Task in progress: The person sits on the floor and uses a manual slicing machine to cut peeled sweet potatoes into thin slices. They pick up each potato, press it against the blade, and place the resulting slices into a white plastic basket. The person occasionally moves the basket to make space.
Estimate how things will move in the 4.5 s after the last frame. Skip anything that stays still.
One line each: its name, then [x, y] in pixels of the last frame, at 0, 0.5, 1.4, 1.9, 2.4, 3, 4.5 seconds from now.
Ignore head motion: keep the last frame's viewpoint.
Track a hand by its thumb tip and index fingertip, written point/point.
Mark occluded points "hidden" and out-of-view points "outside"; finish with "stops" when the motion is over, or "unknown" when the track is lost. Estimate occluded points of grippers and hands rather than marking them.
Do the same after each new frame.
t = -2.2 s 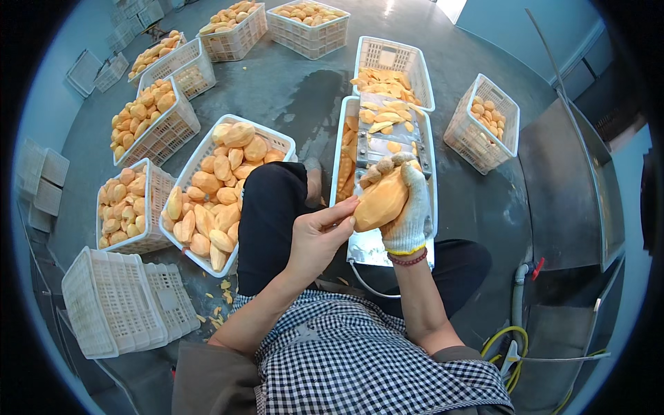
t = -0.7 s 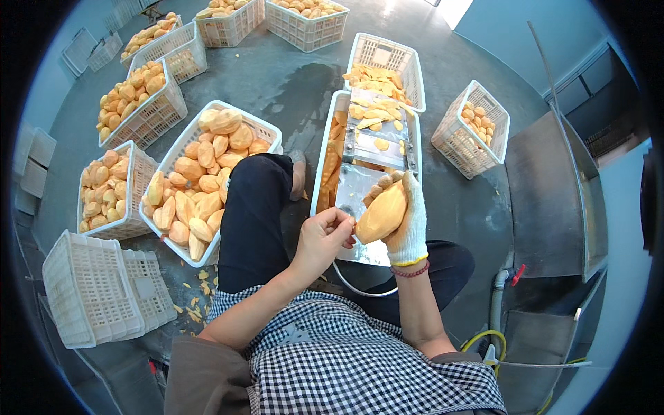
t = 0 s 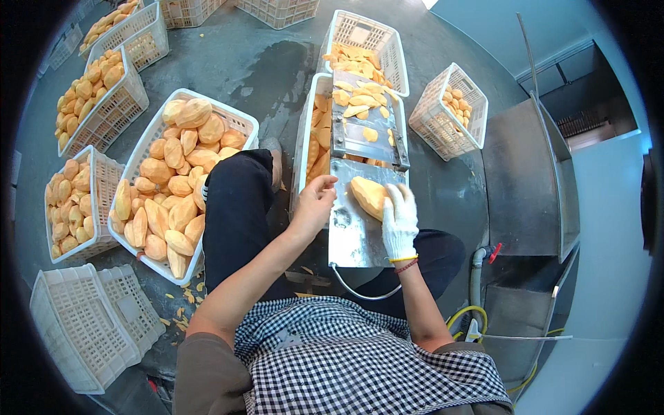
peeled sweet potato: [369, 197] [385, 195] [366, 186] [370, 193] [370, 174] hidden hidden
left hand: [334, 189]/[339, 181] [330, 124]/[335, 122] [329, 99]/[337, 101] [331, 100]/[340, 101] [312, 88]/[322, 88] [311, 94]/[319, 95] [202, 190]/[192, 184]
right hand: [381, 203]/[393, 188] [379, 194]/[389, 174] [369, 185]/[371, 165] [370, 195]/[378, 174] [375, 137]/[377, 126] [363, 123]/[367, 116] [364, 139]/[371, 128]

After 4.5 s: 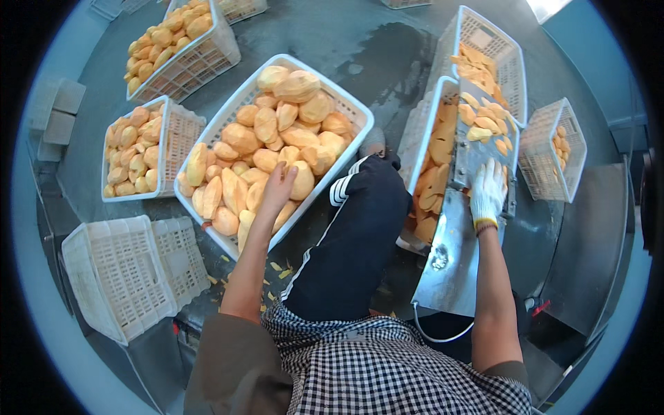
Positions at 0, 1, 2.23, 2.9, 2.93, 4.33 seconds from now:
round peeled sweet potato: [299, 179] [296, 141] [491, 182] [492, 152] [494, 154] [467, 235]
left hand: [295, 175]/[284, 164] [253, 135]/[302, 115] [487, 131]/[492, 137] [476, 113]/[481, 120] stops
right hand: [480, 173]/[489, 163] [494, 145]/[501, 136] [491, 175]/[499, 171] [495, 133]/[498, 133] [496, 136]/[498, 135] [479, 203]/[486, 182]

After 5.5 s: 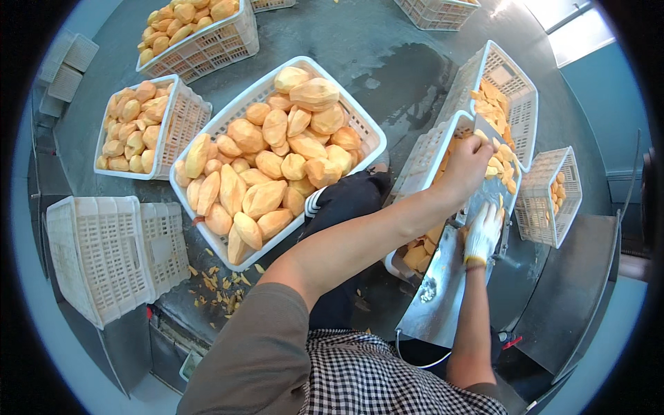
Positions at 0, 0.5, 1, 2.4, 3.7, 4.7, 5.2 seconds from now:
large peeled sweet potato: [265, 197] [260, 187] [301, 164] [495, 207] [467, 270] hidden hidden
left hand: [490, 146]/[496, 151] [286, 200]/[270, 180] [282, 149]/[293, 137] [499, 172]/[500, 178] [487, 147]/[493, 153] [485, 140]/[490, 147] [459, 122]/[464, 127]
right hand: [479, 214]/[489, 204] [493, 181]/[499, 173] [389, 231]/[441, 167] [491, 206]/[507, 196] [465, 264]/[478, 247] [476, 224]/[492, 217] [476, 217]/[489, 210]

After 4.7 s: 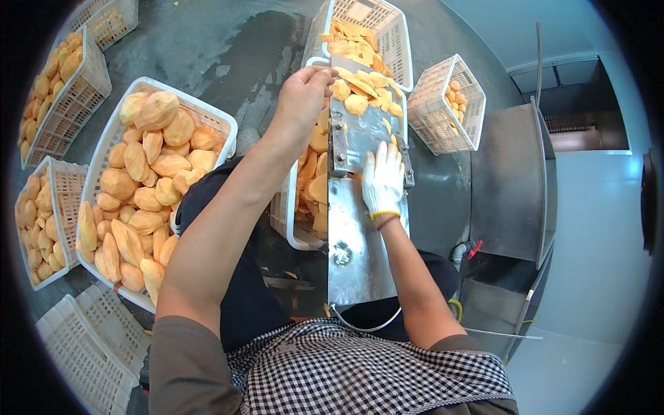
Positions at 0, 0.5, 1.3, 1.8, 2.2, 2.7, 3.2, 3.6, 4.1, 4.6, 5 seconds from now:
oval peeled sweet potato: [135, 162] [135, 162] [135, 162] [135, 162] [135, 162] [135, 162] [135, 162] [136, 160] [143, 170] [314, 235] [347, 264]
pile of sweet potato slices: [365, 91] [365, 91] [365, 91] [370, 91] [374, 89] [370, 92] [362, 87] [358, 67] stops
left hand: [326, 76]/[337, 81] [290, 71]/[301, 74] [270, 172]/[277, 171] [307, 171]/[308, 166] [314, 193]/[314, 190] [297, 210]/[300, 201] [144, 265]/[130, 256] [152, 165]/[131, 150] [140, 195]/[132, 158] [243, 213]/[259, 187] [307, 234]/[316, 209]
right hand: [367, 164]/[381, 149] [362, 157]/[374, 144] [353, 131]/[370, 124] [339, 101]/[358, 97] [341, 98]/[362, 94] [347, 119]/[356, 105] [363, 106]/[376, 99] [375, 79]/[381, 74] [273, 116]/[270, 82] [349, 193]/[287, 199] [371, 234]/[328, 235]

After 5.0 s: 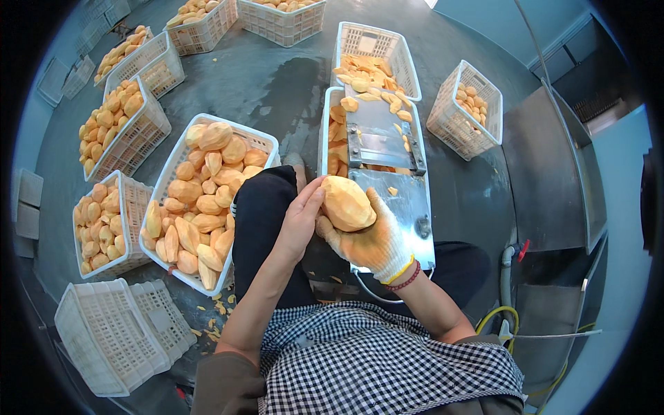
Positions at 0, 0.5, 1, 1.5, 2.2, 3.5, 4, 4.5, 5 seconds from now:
oval peeled sweet potato: [347, 203] [373, 222] [401, 230] [389, 241] [411, 205] [387, 143] [389, 179] hidden hidden
left hand: [320, 188]/[329, 177] [343, 203]/[358, 195] [366, 209]/[383, 196] [353, 211]/[390, 208] [383, 198]/[382, 185] [337, 107]/[341, 106] [325, 100]/[331, 100] [320, 98]/[327, 99] [338, 101]/[343, 101]
right hand: [370, 188]/[334, 187] [402, 214]/[365, 209] [420, 223]/[401, 205] [447, 232]/[434, 201] [407, 206]/[422, 187] [390, 133]/[394, 132] [390, 159]/[389, 144] [389, 138]/[390, 126] [389, 163]/[397, 145]

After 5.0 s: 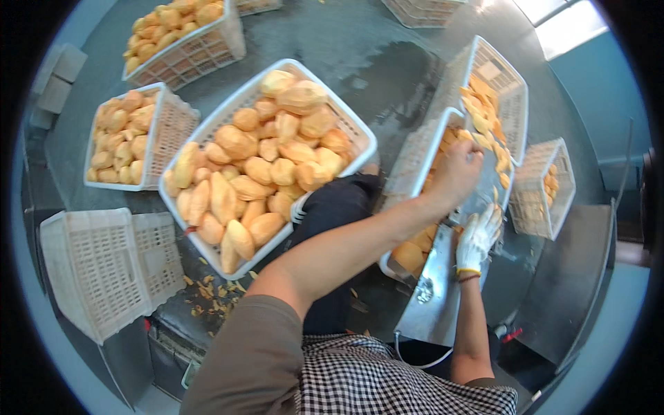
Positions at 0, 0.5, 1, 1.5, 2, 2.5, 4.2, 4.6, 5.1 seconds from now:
long yellowish peeled sweet potato: [186, 164] [186, 164] [237, 145] [499, 249] [458, 275] [471, 212] hidden hidden hidden
tapered peeled sweet potato: [222, 197] [222, 197] [222, 197] [222, 197] [222, 197] [222, 197] [222, 197] [222, 197] [238, 190]
left hand: [476, 153]/[479, 153] [314, 102]/[294, 85] [225, 143]/[242, 135] [486, 227]/[493, 194] [468, 175]/[466, 161] [468, 169]/[464, 159] [465, 154]/[464, 149] [346, 126]/[340, 112] [247, 178]/[232, 171]
right hand: [470, 224]/[486, 210] [475, 190]/[480, 178] [481, 188]/[485, 177] [504, 248]/[501, 225] [462, 268]/[473, 254] [477, 200]/[487, 193] [474, 220]/[483, 211] [479, 189]/[483, 177] [492, 184]/[496, 176]

